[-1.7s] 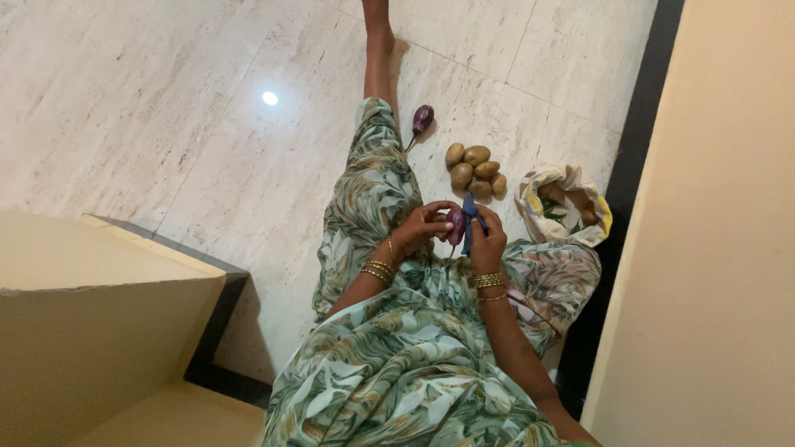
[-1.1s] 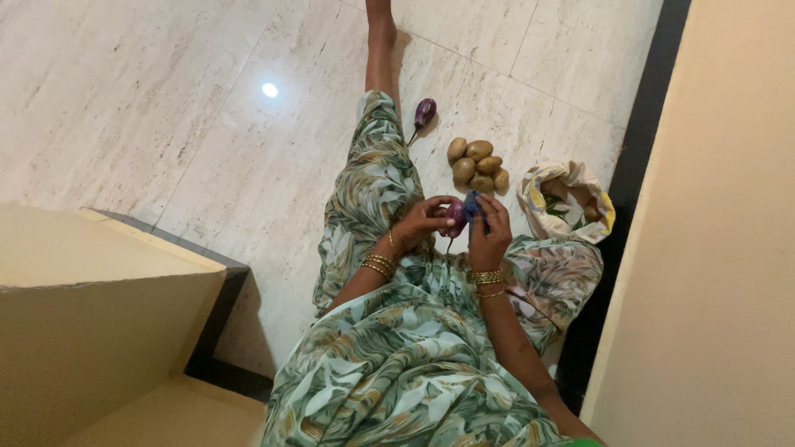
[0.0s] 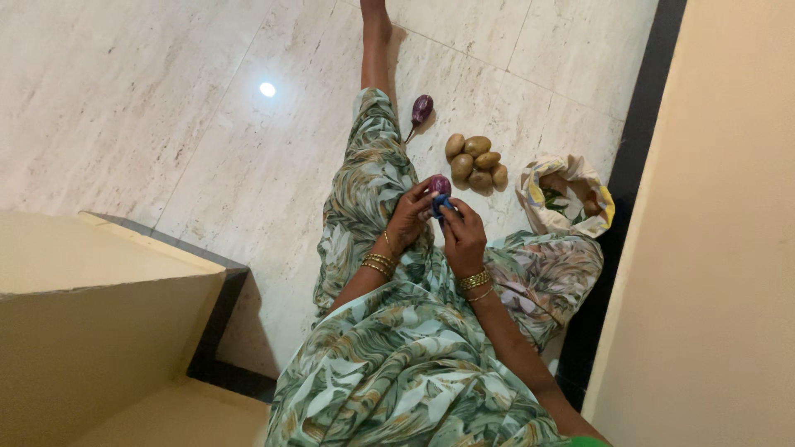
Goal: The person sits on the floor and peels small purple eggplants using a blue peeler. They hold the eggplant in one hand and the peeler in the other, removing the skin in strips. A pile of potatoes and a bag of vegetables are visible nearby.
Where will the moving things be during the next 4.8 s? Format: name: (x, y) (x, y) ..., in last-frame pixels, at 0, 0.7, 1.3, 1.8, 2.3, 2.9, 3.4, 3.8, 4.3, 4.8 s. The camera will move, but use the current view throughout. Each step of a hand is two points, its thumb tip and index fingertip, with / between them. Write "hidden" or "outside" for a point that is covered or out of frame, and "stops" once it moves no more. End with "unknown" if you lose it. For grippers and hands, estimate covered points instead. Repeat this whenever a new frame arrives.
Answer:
small purple eggplant: (439, 190) (439, 188) (455, 207) (455, 210) (435, 189) (430, 187) (440, 218) (442, 204) (464, 198) (451, 169)
small blue cloth: (442, 204) (448, 200) (470, 207) (470, 200) (434, 208) (439, 201) (453, 209) (452, 230) (481, 212) (463, 159)
left hand: (435, 194)/(438, 179) (438, 192)/(444, 177) (452, 210)/(460, 193) (452, 214)/(460, 197) (431, 189)/(437, 178) (424, 188)/(431, 176) (435, 217)/(444, 202) (438, 211)/(441, 189) (461, 210)/(460, 171) (454, 170)/(458, 151)
right hand: (447, 222)/(444, 206) (449, 217)/(450, 199) (470, 209)/(474, 195) (474, 210)/(478, 198) (437, 224)/(433, 209) (436, 217)/(439, 202) (457, 218)/(460, 204) (453, 246)/(456, 230) (485, 217)/(491, 199) (466, 171)/(467, 157)

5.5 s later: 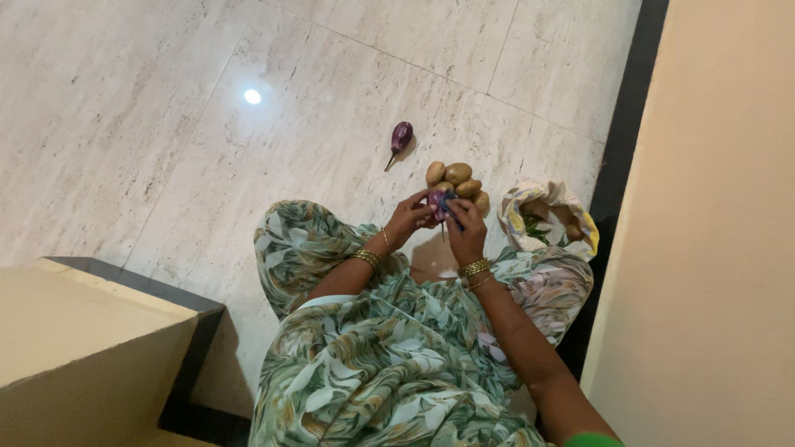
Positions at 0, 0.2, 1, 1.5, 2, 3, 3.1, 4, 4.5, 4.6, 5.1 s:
small purple eggplant: (436, 202) (434, 199) (424, 200) (435, 210) (453, 229) (433, 208) (424, 204) (445, 223) (445, 224) (448, 226) (443, 219)
small blue cloth: (448, 202) (437, 210) (429, 211) (447, 208) (463, 213) (445, 209) (434, 211) (461, 217) stops
left hand: (433, 207)/(438, 191) (429, 203)/(432, 188) (426, 201)/(427, 188) (434, 210)/(433, 195) (451, 232)/(456, 216) (432, 208)/(434, 197) (425, 206)/(427, 193) (445, 227)/(447, 210) (444, 225)/(448, 213) (447, 228)/(451, 215) (441, 225)/(442, 207)
right hand: (448, 216)/(449, 202) (440, 222)/(437, 210) (434, 225)/(432, 212) (447, 217)/(450, 204) (464, 211)/(463, 203) (447, 220)/(448, 207) (438, 224)/(437, 212) (460, 215)/(461, 207) (461, 214)/(462, 206) (464, 212)/(465, 205) (458, 215)/(459, 212)

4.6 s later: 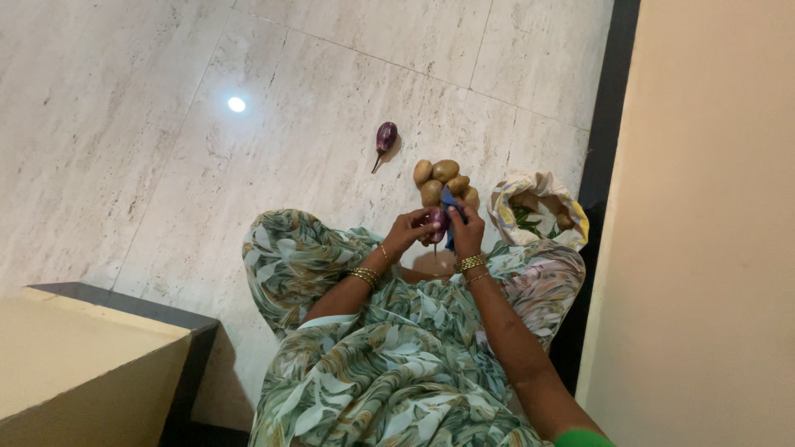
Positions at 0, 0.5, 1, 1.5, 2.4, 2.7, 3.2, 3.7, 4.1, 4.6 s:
small purple eggplant: (436, 222) (430, 216) (416, 207) (406, 203) (428, 216) (434, 220) (438, 225) (432, 217) (411, 196) (413, 198)
small blue cloth: (451, 211) (446, 213) (432, 211) (416, 216) (443, 216) (446, 213) (448, 211) (446, 209) (424, 211) (425, 208)
left hand: (436, 225)/(439, 211) (429, 222)/(429, 204) (418, 211)/(417, 197) (409, 200)/(404, 191) (427, 215)/(429, 203) (430, 221)/(432, 205) (436, 227)/(440, 210) (431, 217)/(434, 204) (412, 198)/(412, 186) (413, 200)/(413, 187)
right hand: (451, 208)/(452, 200) (446, 211)/(446, 208) (432, 219)/(435, 209) (419, 228)/(419, 217) (442, 216)/(446, 207) (446, 210)/(449, 208) (447, 205)/(448, 204) (446, 205)/(448, 201) (425, 219)/(427, 207) (426, 218)/(428, 206)

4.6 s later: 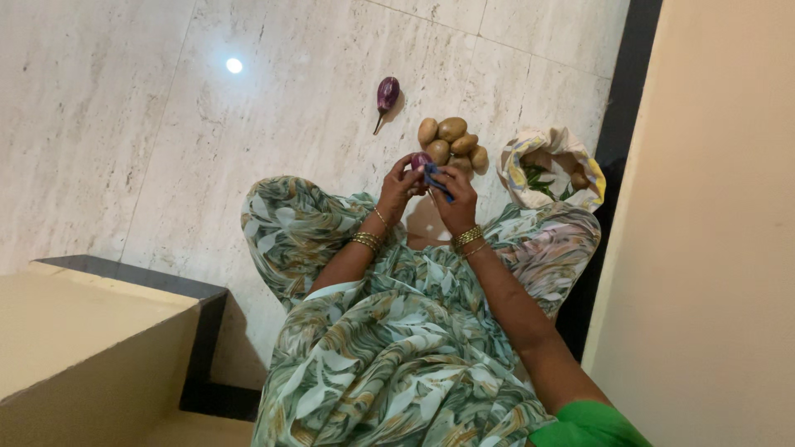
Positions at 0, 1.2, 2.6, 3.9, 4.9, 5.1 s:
small purple eggplant: (420, 166) (422, 175) (419, 174) (422, 182) (437, 195) (440, 198)
small blue cloth: (432, 178) (435, 178) (426, 188) (437, 194) (452, 199) (453, 206)
left hand: (420, 168)/(419, 155) (421, 173)/(424, 160) (416, 174)/(417, 162) (431, 188)/(428, 169) (439, 198)/(440, 179) (442, 204)/(443, 181)
right hand: (433, 188)/(435, 175) (439, 186)/(442, 174) (427, 198)/(424, 183) (437, 191)/(440, 177) (465, 177)/(453, 173) (452, 180)/(450, 176)

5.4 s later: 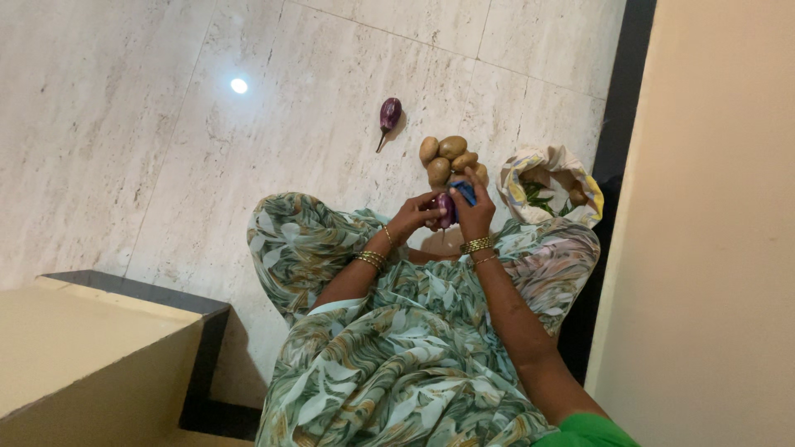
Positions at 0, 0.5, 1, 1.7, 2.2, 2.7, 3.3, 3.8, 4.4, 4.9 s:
small purple eggplant: (445, 209) (431, 194) (436, 199) (441, 201) (446, 208) (432, 195) (444, 212) (428, 193) (428, 196) (435, 202)
small blue cloth: (463, 195) (439, 193) (442, 194) (450, 196) (454, 202) (439, 204) (451, 211) (440, 198) (438, 212) (447, 208)
left hand: (444, 211)/(446, 193) (431, 193)/(432, 178) (435, 200)/(435, 183) (438, 201)/(440, 187) (444, 212)/(447, 192) (435, 199)/(435, 181) (445, 215)/(447, 200) (430, 194)/(431, 179) (428, 193)/(432, 184) (438, 203)/(438, 187)
right hand: (454, 190)/(468, 172) (448, 195)/(446, 184) (446, 193)/(445, 182) (454, 188)/(454, 179) (459, 187)/(459, 181) (439, 197)/(439, 180) (459, 185)/(458, 195) (440, 195)/(440, 189) (445, 197)/(445, 182) (451, 194)/(450, 184)

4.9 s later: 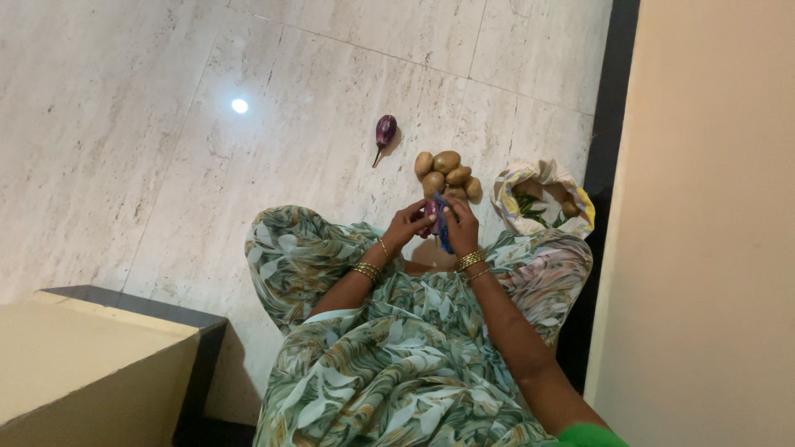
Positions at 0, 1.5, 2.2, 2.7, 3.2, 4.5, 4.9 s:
small purple eggplant: (431, 216) (424, 209) (430, 209) (433, 215) (418, 203) (419, 201) (435, 219)
left hand: (434, 217)/(434, 202) (423, 205)/(422, 191) (429, 205)/(431, 196) (434, 212)/(436, 201) (417, 200)/(421, 192) (418, 199)/(420, 191) (436, 218)/(435, 204)
right hand: (446, 208)/(445, 198) (440, 211)/(436, 203) (450, 208)/(447, 202) (454, 209)/(451, 194) (437, 220)/(430, 211) (433, 216)/(432, 202) (450, 209)/(448, 199)

